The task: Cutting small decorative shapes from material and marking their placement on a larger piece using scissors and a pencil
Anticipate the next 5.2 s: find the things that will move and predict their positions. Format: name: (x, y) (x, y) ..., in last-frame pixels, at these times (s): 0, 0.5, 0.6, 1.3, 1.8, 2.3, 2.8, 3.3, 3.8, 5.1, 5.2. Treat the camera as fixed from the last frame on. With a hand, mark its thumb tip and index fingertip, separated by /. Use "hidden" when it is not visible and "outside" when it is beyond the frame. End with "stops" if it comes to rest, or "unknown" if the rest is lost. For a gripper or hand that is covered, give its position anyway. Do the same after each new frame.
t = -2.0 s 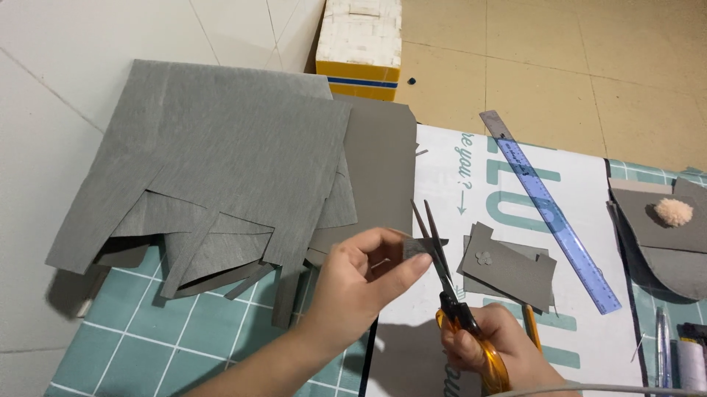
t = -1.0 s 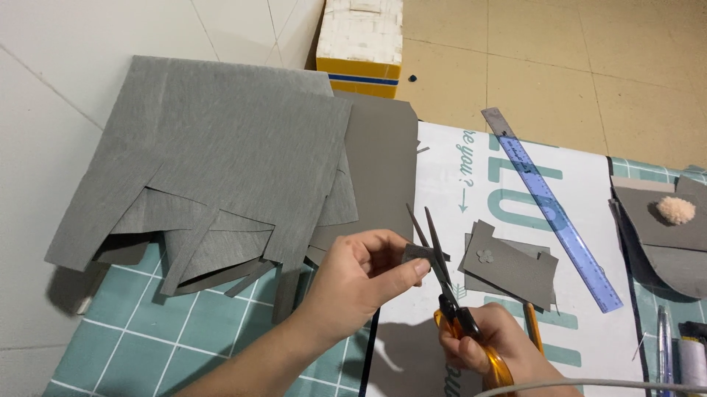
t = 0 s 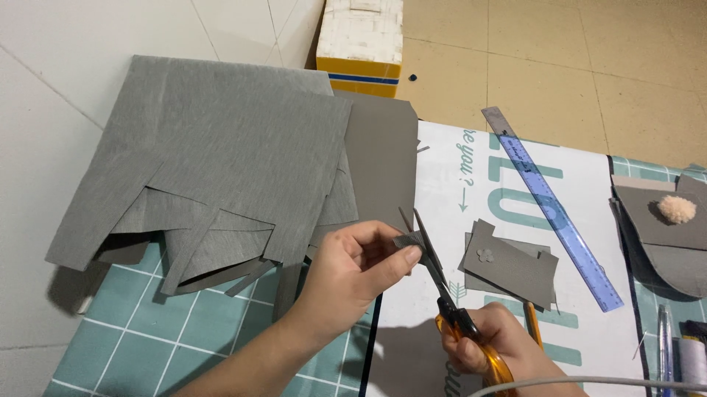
small gray piece cut into a flower: (414, 243) (415, 240) (416, 240) (421, 245) (424, 245) (423, 244) (427, 243) (430, 247) (429, 248) (415, 247) (421, 245)

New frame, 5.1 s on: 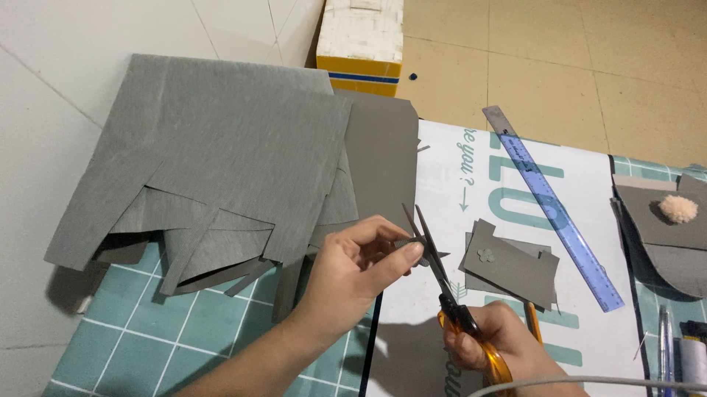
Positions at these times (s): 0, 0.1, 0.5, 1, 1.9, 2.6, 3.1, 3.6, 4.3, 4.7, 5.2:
small gray piece cut into a flower: (415, 248) (421, 245) (423, 253) (419, 244) (421, 247) (419, 244) (418, 244) (425, 249) (426, 248) (429, 255) (425, 246)
left hand: (418, 248)/(413, 253) (424, 255)/(415, 254) (426, 261)/(420, 268) (418, 252)/(414, 259) (421, 258)/(405, 270) (415, 251)/(410, 258) (414, 249)/(408, 258) (415, 252)/(412, 257) (414, 249)/(418, 251) (425, 261)/(424, 263) (421, 252)/(419, 251)
right hand: (454, 340)/(461, 351) (456, 332)/(464, 350) (454, 333)/(465, 352) (450, 335)/(463, 350) (455, 334)/(463, 352) (450, 339)/(457, 354) (447, 338)/(463, 358) (449, 337)/(466, 354) (472, 325)/(452, 334) (468, 325)/(460, 342) (458, 329)/(460, 352)

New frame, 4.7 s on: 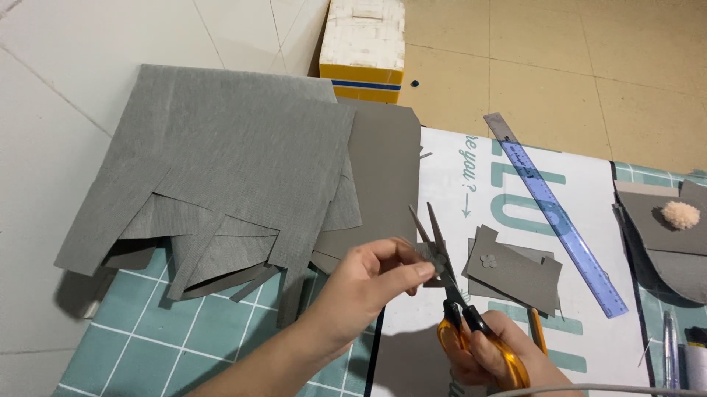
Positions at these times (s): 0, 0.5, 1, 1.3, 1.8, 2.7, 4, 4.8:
left hand: (428, 268)/(427, 270) (425, 260)/(422, 258) (426, 261)/(422, 260) (424, 260)/(420, 260) (416, 253)/(414, 257) (428, 263)/(419, 273) (421, 258)/(420, 265) (422, 262)/(413, 268)
right hand: (472, 332)/(464, 349) (461, 336)/(464, 359) (460, 334)/(472, 358) (461, 338)/(470, 360) stops

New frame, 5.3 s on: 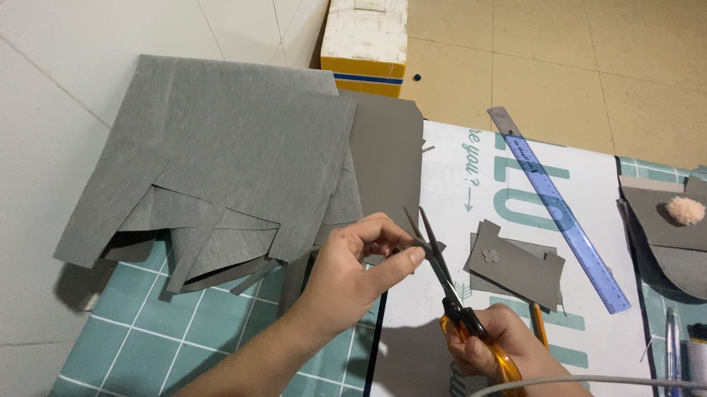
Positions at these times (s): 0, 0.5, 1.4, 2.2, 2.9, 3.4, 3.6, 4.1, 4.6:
small gray piece cut into a flower: (424, 249) (421, 245) (424, 242) (433, 254) (434, 255) (434, 261) (438, 264) (437, 262) (431, 261)
left hand: (420, 253)/(416, 259) (416, 248)/(410, 258) (421, 242)/(413, 252) (430, 258)/(424, 260) (428, 255)/(427, 260) (425, 258)/(424, 263) (431, 265)/(429, 264) (430, 259)/(428, 264) (425, 256)/(419, 263)

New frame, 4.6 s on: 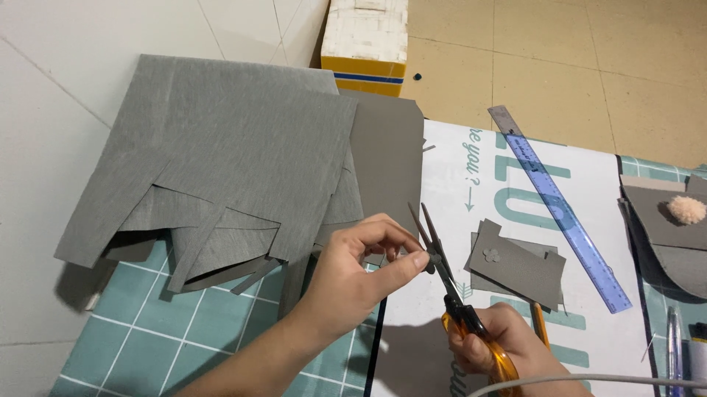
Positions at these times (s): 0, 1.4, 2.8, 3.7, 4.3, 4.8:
orange-handled scissors: (454, 296) (453, 298) (454, 297) (453, 296) (454, 296) (456, 275)
small gray piece cut into a flower: (431, 261) (432, 263) (429, 260) (423, 252) (423, 239) (441, 260)
gray scrap with flower-shaped hole: hidden hidden hidden hidden (406, 267) (420, 290)
left hand: (425, 256)/(419, 263) (426, 263)/(423, 265) (425, 260)/(422, 265) (419, 248)/(414, 257) (418, 239)/(410, 251) (431, 277)/(430, 270)
right hand: (461, 340)/(463, 353) (456, 340)/(472, 355) (454, 338)/(473, 353) (457, 339)/(470, 352) (454, 333)/(477, 353) (451, 307)/(469, 308)

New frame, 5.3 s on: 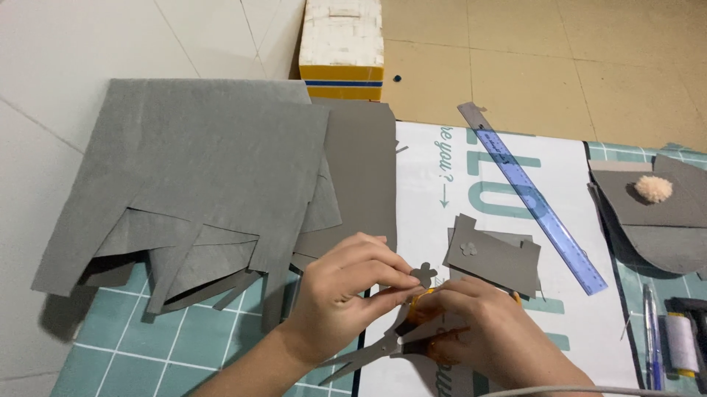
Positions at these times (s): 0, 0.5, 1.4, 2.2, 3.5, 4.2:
small gray piece cut into a flower: (424, 273) (437, 290) (500, 267) (493, 263) stops
left hand: (421, 291)/(410, 285) (430, 299)/(424, 292) (431, 282)/(432, 289) (469, 260)/(471, 245) (381, 375)/(383, 344) (395, 277)/(393, 276)
right hand: (439, 347)/(413, 312) (441, 303)/(434, 283) (543, 246)/(536, 242) (492, 275)/(494, 261) (536, 365)/(545, 363) (505, 369)/(506, 369)

